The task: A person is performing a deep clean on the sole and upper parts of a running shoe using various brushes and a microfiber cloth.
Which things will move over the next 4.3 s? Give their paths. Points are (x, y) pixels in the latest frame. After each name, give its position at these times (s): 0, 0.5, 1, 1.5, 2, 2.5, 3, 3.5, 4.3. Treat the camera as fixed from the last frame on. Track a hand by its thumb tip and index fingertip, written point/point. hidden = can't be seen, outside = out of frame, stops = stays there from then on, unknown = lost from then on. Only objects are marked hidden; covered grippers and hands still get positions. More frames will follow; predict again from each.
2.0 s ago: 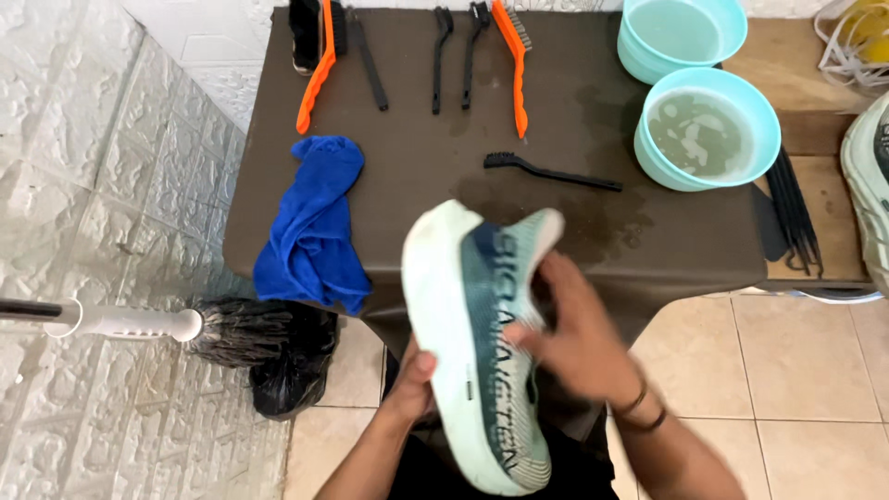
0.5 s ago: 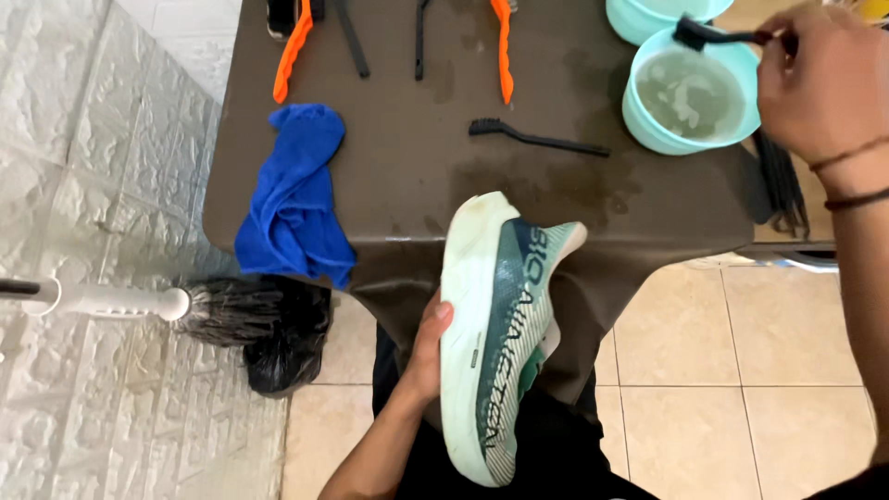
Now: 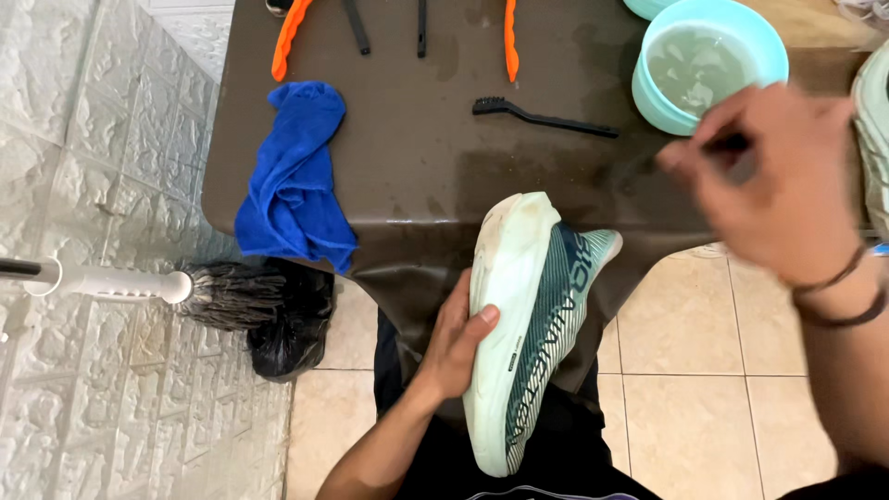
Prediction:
mint green running shoe: (528, 331) (521, 335) (518, 335) (518, 330) (509, 328) (513, 329) (519, 337) (516, 339) (504, 331)
black brush with white label: (725, 143) (566, 243) (592, 217) (563, 246) (631, 183) (582, 207) (575, 207) (561, 232) (544, 277)
left hand: (494, 307)/(504, 274) (498, 309)/(502, 281) (493, 311)/(491, 284) (495, 306)/(496, 276) (480, 307)/(479, 269) (489, 303)/(485, 270) (479, 298)/(498, 278) (477, 299)/(498, 275) (473, 301)/(482, 262)
right hand: (668, 159)/(701, 141) (540, 270)/(582, 233) (559, 230)/(613, 217) (529, 268)/(568, 240) (586, 196)/(639, 182) (538, 229)/(585, 207) (534, 234)/(583, 211) (520, 268)/(548, 237) (517, 309)/(541, 275)

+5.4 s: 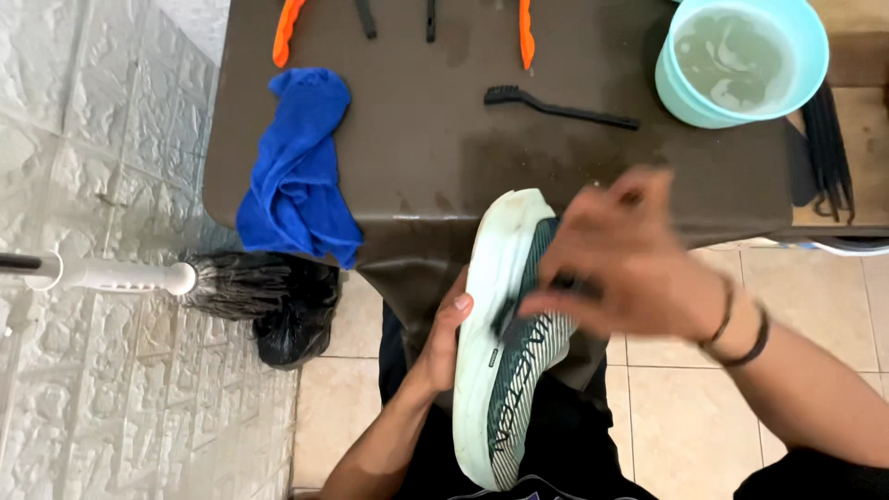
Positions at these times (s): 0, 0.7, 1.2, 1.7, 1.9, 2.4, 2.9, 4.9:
mint green running shoe: (511, 337) (506, 341) (473, 344) (471, 345) (466, 379) (483, 353) (487, 340) (469, 322)
black brush with white label: (558, 283) (546, 111) (452, 119) stops
blue microfiber cloth: (299, 171) (299, 171) (286, 179) (384, 127) (430, 280) (454, 263) (464, 232) (326, 52)
left hand: (467, 295)/(507, 269) (456, 316)/(489, 291) (431, 316)/(454, 289) (426, 314)/(454, 291) (438, 303)/(462, 268) (452, 299)/(475, 265) (454, 294)/(475, 263) (418, 336)/(440, 262)
right hand: (523, 321)/(550, 281) (570, 134)/(547, 106) (299, 211)/(293, 112) (495, 115)/(461, 45) (452, 388)/(413, 339) (529, 261)/(478, 249) (528, 211)/(496, 197) (372, 80)/(309, 23)

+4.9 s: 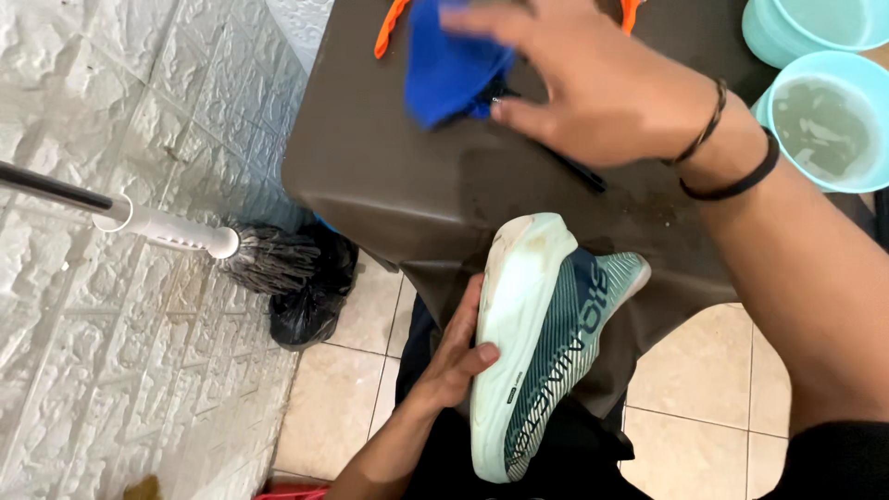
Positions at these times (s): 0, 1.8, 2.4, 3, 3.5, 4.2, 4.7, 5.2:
mint green running shoe: (539, 342) (554, 340) (573, 370) (580, 372) (574, 378) stops
plain black scrub brush: hidden (883, 67) (830, 177) (646, 267) (632, 286) (620, 277) (638, 287) (645, 287)
blue microfiber cloth: (456, 58) (458, 86) stops
left hand: (494, 346)/(511, 277) (546, 327)/(531, 260) (565, 353)/(551, 295) (579, 358)/(549, 291) (582, 361)/(550, 299) (580, 354)/(548, 292) (573, 356)/(550, 295) (571, 362)/(550, 294)
right hand: (505, 93)/(460, 30) outside (805, 192)/(782, 177) (609, 241)/(638, 266) (594, 265)/(621, 286) (584, 259)/(593, 270) (595, 268)/(625, 293) (601, 262)/(634, 288)

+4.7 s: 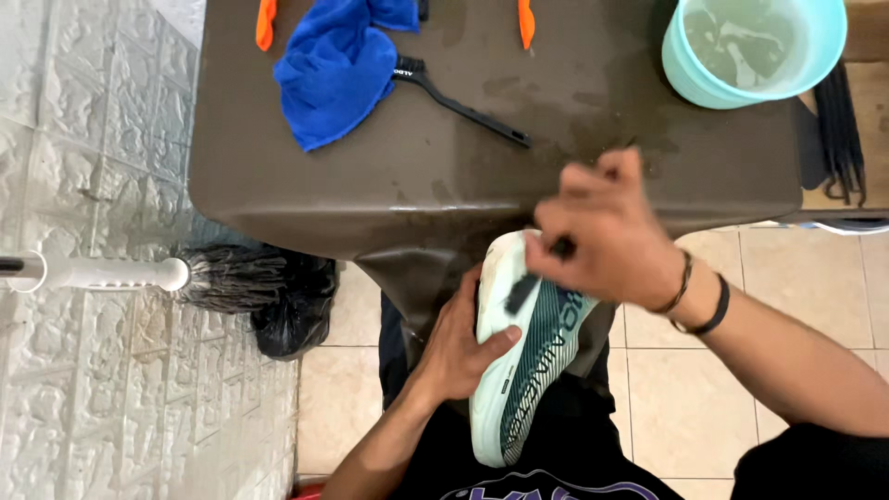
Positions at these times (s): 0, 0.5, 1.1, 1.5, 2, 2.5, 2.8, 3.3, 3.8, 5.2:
plain black scrub brush: (560, 247) (566, 246) (567, 243) (585, 225) (575, 243) (592, 216) (576, 240) (817, 35) (811, 46) (599, 227)
left hand: (518, 328)/(497, 266) (515, 335)/(496, 265) (514, 330)/(494, 263) (520, 337)/(497, 265) (526, 338)/(492, 268) (530, 338)/(496, 267) (531, 339)/(498, 267) (517, 331)/(492, 259) (510, 312)/(501, 255) (532, 317)/(495, 259)
right hand: (528, 231)/(562, 252) (532, 224)/(569, 245) (535, 220)/(564, 245) (553, 198)/(583, 224) (545, 218)/(582, 248) (560, 193)/(588, 224) (548, 216)/(571, 241) (817, 74)/(816, 27) (821, 77)/(807, 36) (568, 202)/(593, 229)

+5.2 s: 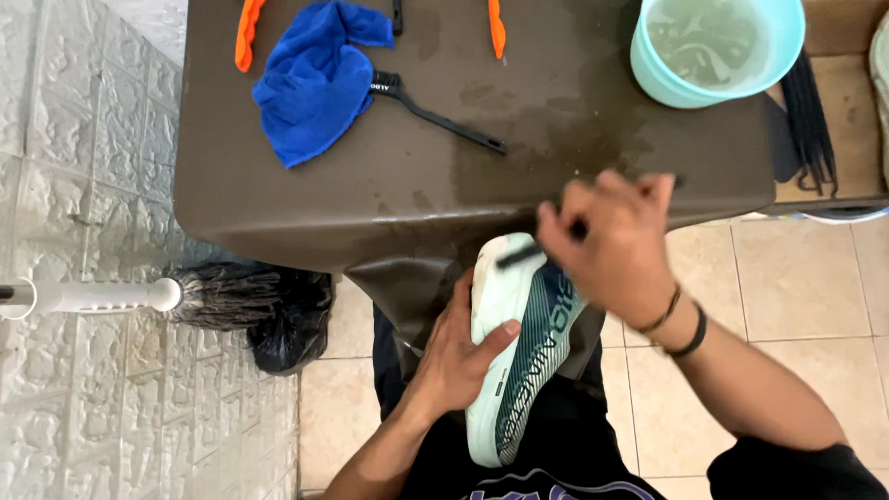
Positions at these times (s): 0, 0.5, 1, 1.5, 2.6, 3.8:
mint green running shoe: (520, 344) (519, 351) (514, 346) (519, 344) (513, 350) (492, 339)
plain black scrub brush: (575, 229) (554, 241) (561, 252) (570, 229) (560, 256) hidden
left hand: (514, 321)/(479, 265) (518, 322)/(488, 268) (506, 322)/(486, 266) (509, 325)/(490, 261) (502, 327)/(490, 272) (476, 312)/(464, 265)
right hand: (544, 206)/(569, 232) (521, 221)/(551, 243) (524, 240)/(560, 259) (529, 220)/(570, 232) (522, 247)/(564, 265) unknown

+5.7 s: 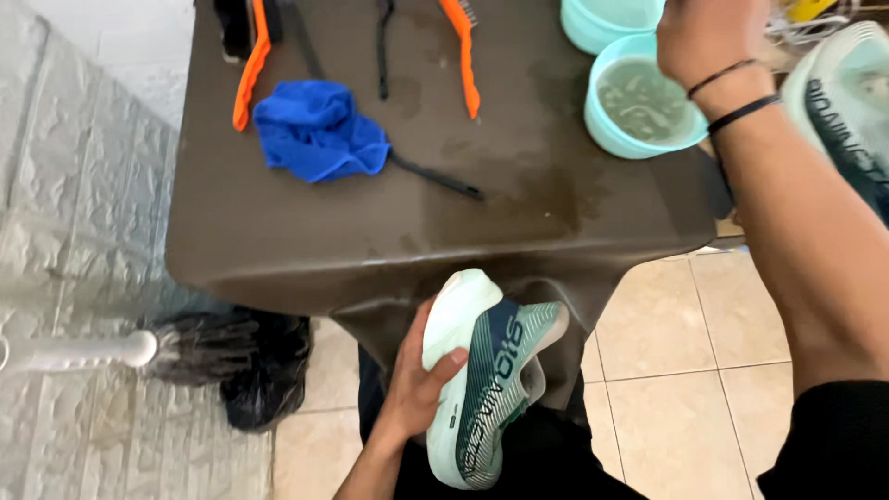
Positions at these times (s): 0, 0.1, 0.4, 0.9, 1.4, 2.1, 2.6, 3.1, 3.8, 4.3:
mint green running shoe: (481, 375) (484, 369) (471, 351) (497, 346) (512, 353) (503, 352) (501, 351) (499, 351) (509, 359) (499, 359)
plain black scrub brush: hidden outside (661, 7) (685, 96) (635, 226) (554, 253) (547, 255) (551, 255) (552, 257) (679, 117)
left hand: (462, 348)/(455, 295) (467, 348)/(451, 290) (447, 347)/(421, 271) (482, 323)/(452, 269) (505, 338)/(473, 278) (498, 338)/(463, 278) (499, 337)/(464, 278) (491, 333)/(461, 275) (505, 347)/(474, 280) (475, 342)/(473, 276)
right hand: (677, 13)/(673, 26) (690, 6)/(684, 19) (684, 13)/outside (701, 108)/(683, 88) (594, 208)/(620, 224) (533, 231)/(555, 251) (522, 233)/(549, 257) (531, 233)/(554, 256) (521, 239)/(551, 260) (691, 147)/(687, 112)

